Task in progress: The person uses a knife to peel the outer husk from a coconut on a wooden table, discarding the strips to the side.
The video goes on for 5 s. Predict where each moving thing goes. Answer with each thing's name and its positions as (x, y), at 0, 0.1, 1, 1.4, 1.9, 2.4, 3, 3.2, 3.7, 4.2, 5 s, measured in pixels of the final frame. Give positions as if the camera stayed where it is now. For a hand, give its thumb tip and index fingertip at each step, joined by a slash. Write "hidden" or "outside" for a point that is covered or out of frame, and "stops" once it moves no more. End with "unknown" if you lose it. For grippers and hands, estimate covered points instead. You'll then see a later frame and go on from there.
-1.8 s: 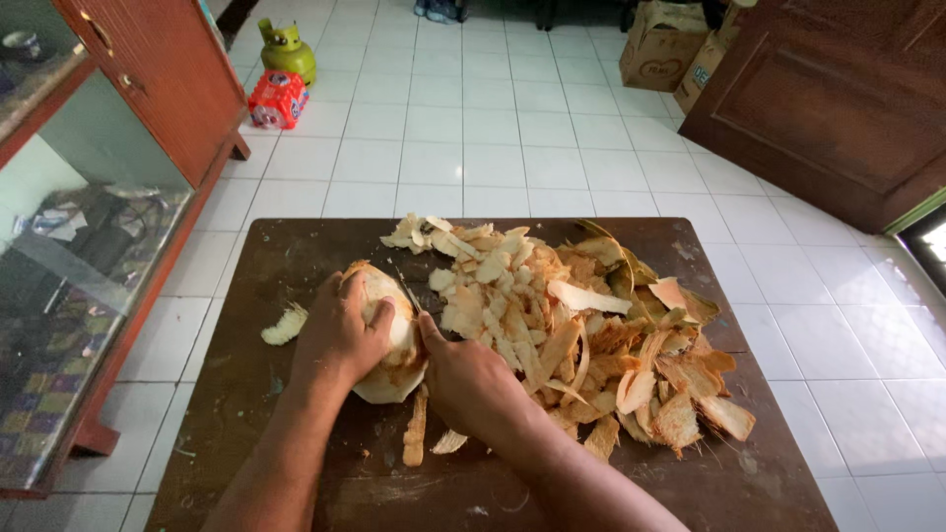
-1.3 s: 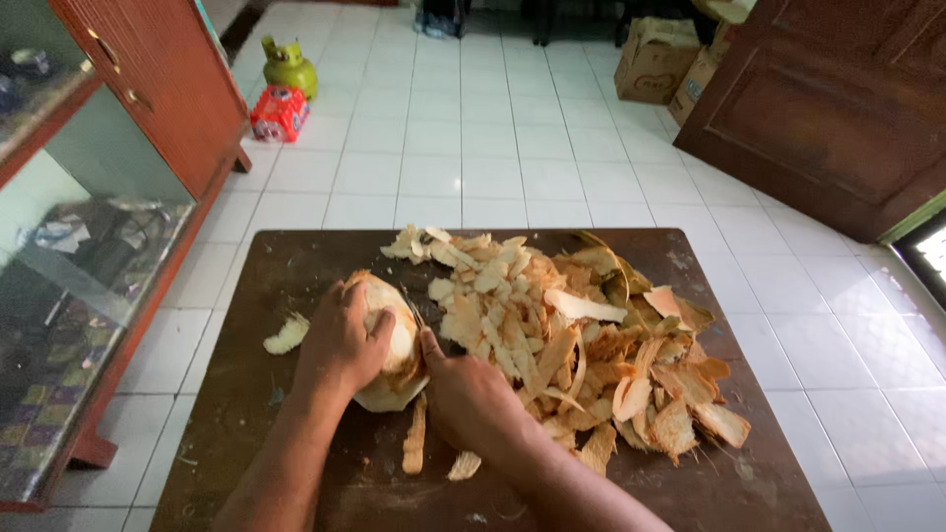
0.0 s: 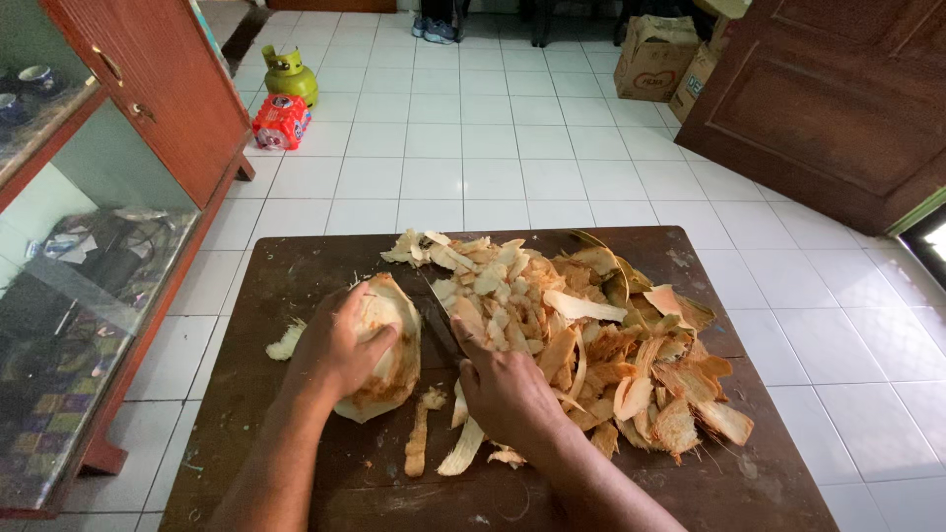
knife: (443, 325) (441, 326) (408, 318) (405, 310) (407, 312) (412, 312) (415, 307) (423, 321) (419, 318) (454, 332) (426, 337)
right hand: (466, 362)/(462, 322) (461, 368)/(456, 326) (430, 381)/(422, 325) (428, 385)/(420, 321) (426, 377)/(418, 322) (434, 375)/(426, 324) (429, 356)/(424, 303) (445, 383)/(437, 334) (441, 392)/(433, 331) (474, 367)/(469, 327) (443, 394)/(441, 348)

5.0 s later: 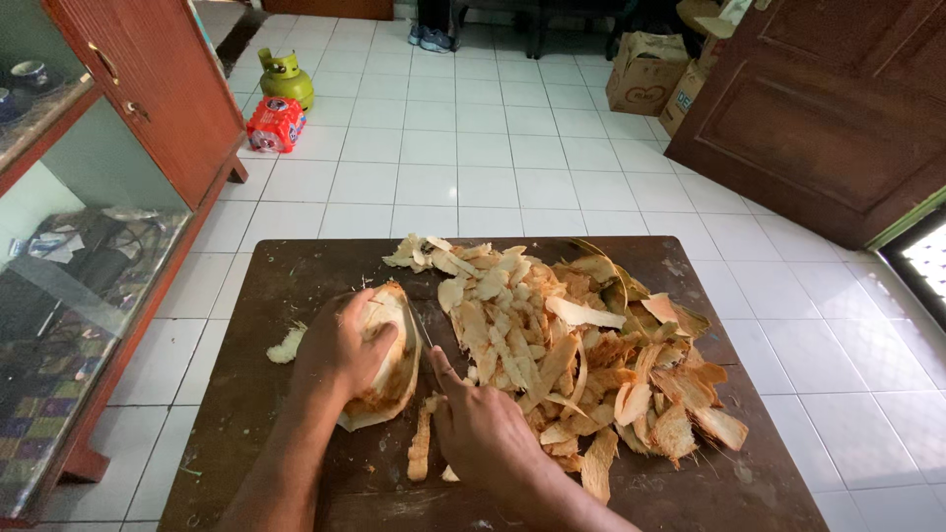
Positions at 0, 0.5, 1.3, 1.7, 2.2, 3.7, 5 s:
knife: (427, 340) (410, 311) (418, 328) (420, 332) (447, 338) (429, 345) (457, 339)
left hand: (392, 325)/(365, 289) (396, 327)/(372, 290) (394, 326)/(367, 292) (390, 326)/(364, 292) (388, 332)/(374, 287) (389, 323)/(370, 294) (376, 351)/(386, 321)
right hand: (445, 397)/(442, 352) (411, 348)/(412, 299) (434, 387)/(432, 339) (435, 394)/(436, 347) (468, 386)/(462, 344) (447, 408)/(442, 361) (466, 387)/(476, 338)

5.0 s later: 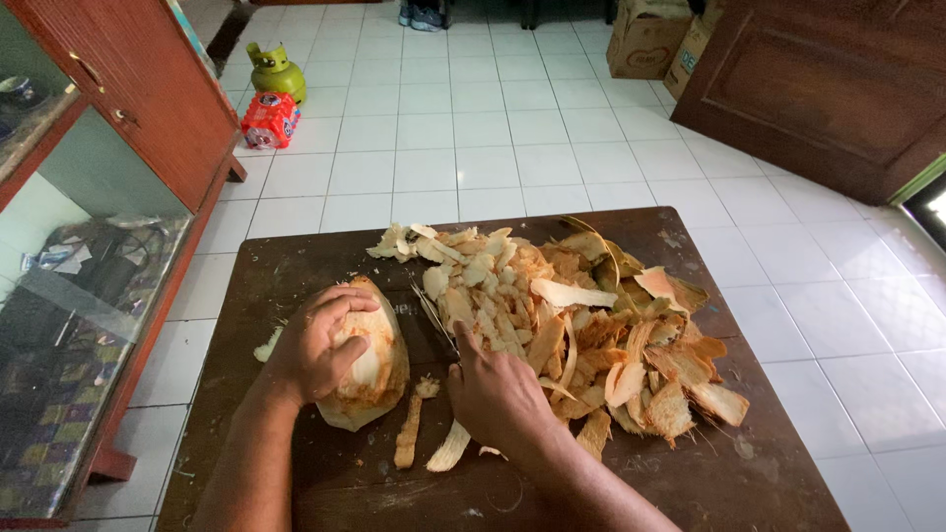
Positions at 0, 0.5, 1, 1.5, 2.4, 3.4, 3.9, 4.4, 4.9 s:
knife: (442, 324) (414, 320) (407, 327) (402, 320) (406, 335) (423, 322) (413, 333) (407, 329) (406, 326)
left hand: (363, 341)/(371, 311) (360, 310)/(353, 288) (364, 312)/(364, 293) (366, 315)/(363, 294) (361, 317)/(362, 298) (364, 306)/(357, 284) (371, 310)/(346, 291) stops
right hand: (453, 372)/(463, 321) (443, 369)/(443, 340) (435, 386)/(428, 346) (440, 380)/(428, 339) (447, 402)/(426, 341) (456, 376)/(444, 337) (440, 389)/(432, 348) (440, 386)/(425, 346) (446, 385)/(429, 343)

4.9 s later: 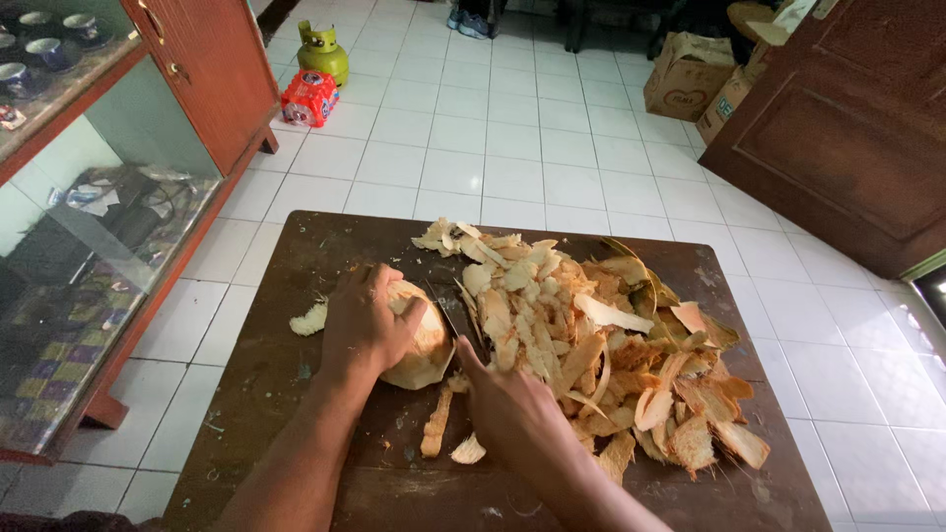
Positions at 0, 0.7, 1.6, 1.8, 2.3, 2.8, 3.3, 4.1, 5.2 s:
partly peeled coconut: (408, 331) (407, 332) (408, 322) (410, 324) (406, 325) (407, 326) (408, 320) (407, 304) (403, 307)
knife: (448, 322) (462, 344) (465, 338) (463, 342) (451, 320) (458, 319) (462, 315) (461, 305) (451, 304)
right hand: (479, 386)/(466, 342) (496, 418)/(485, 368) (489, 413)/(481, 360) (483, 412)/(481, 358) (474, 379)/(460, 331) (472, 382)/(470, 333) (493, 368)/(480, 331) (474, 350)/(470, 303) (465, 353)/(461, 313)

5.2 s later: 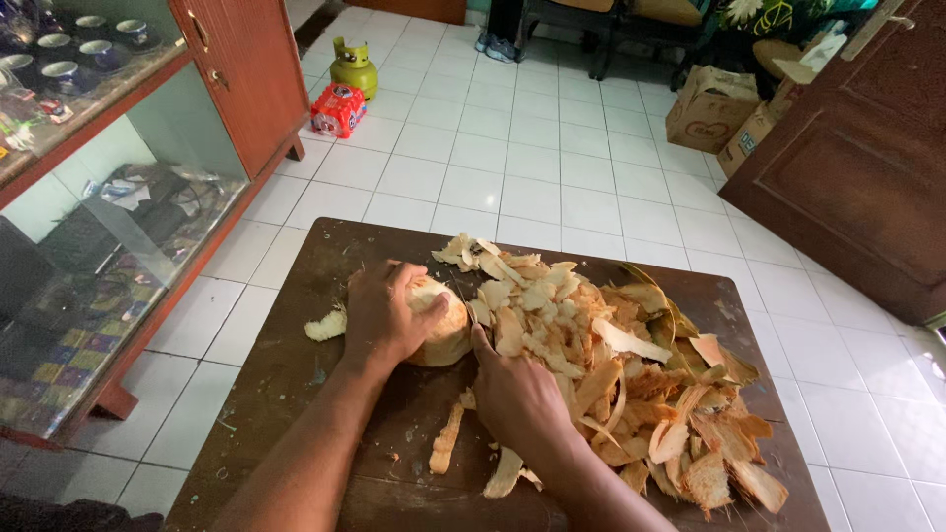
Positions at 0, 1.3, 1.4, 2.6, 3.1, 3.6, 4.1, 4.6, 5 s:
knife: (471, 318) (484, 332) (488, 355) (464, 315) (461, 311) (466, 307) (470, 314) (467, 311) (497, 303)
left hand: (444, 301)/(422, 275) (446, 313)/(410, 265) (445, 316)/(396, 265) (445, 322)/(410, 265) (445, 325)/(408, 269) (446, 321)/(411, 263) (449, 322)/(415, 266) (446, 323)/(417, 265) (445, 323)/(408, 260)
right hand: (484, 368)/(481, 328) (502, 392)/(499, 343) (498, 394)/(508, 359) (479, 385)/(485, 339) (472, 377)/(486, 347) (481, 369)/(485, 323) (480, 366)/(486, 325) (486, 367)/(497, 341) (507, 360)/(515, 370)

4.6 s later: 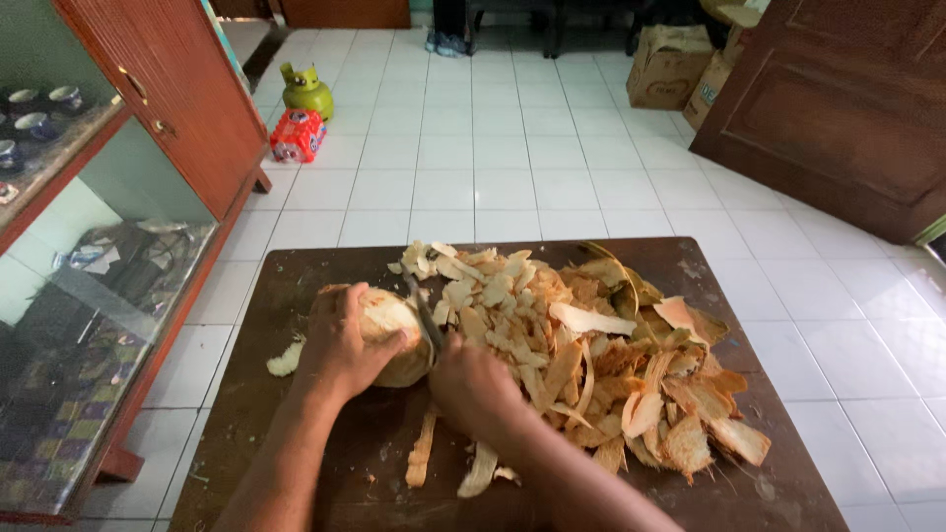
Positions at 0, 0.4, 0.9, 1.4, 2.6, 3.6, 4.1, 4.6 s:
knife: (426, 318) (451, 305) (430, 355) (406, 317) (425, 344) (426, 338) (433, 341) (437, 332)
right hand: (453, 370)/(461, 341) (469, 360)/(482, 368) (450, 404)/(456, 377) (437, 373)/(442, 352) (456, 406)/(451, 359) (447, 392)/(453, 358) (458, 402)/(458, 361) (447, 395)/(463, 357)

